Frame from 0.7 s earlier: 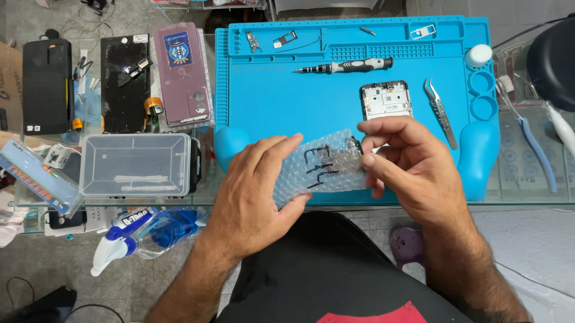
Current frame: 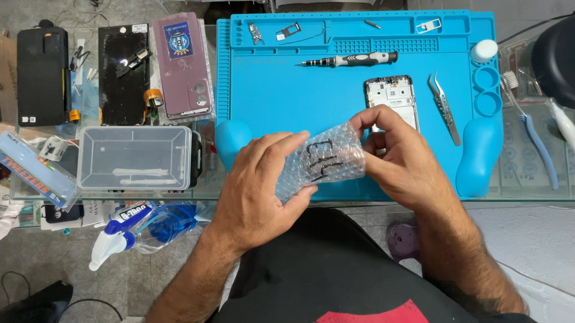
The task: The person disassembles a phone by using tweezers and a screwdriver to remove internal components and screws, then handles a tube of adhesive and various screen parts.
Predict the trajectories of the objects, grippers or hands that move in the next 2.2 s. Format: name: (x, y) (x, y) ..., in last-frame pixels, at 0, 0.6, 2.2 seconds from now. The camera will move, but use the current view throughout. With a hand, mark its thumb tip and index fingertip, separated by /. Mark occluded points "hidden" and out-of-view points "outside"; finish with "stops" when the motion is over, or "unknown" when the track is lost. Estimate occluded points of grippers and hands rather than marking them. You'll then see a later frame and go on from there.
bubble wrap pouch marked E14: (321, 161) (306, 114) (42, 73)
left hand: (313, 193)/(305, 140) (318, 173)/(268, 108) (45, 92)/(36, 85)
right hand: (346, 154)/(353, 139) (332, 88)/(342, 73) (482, 141)/(494, 120)

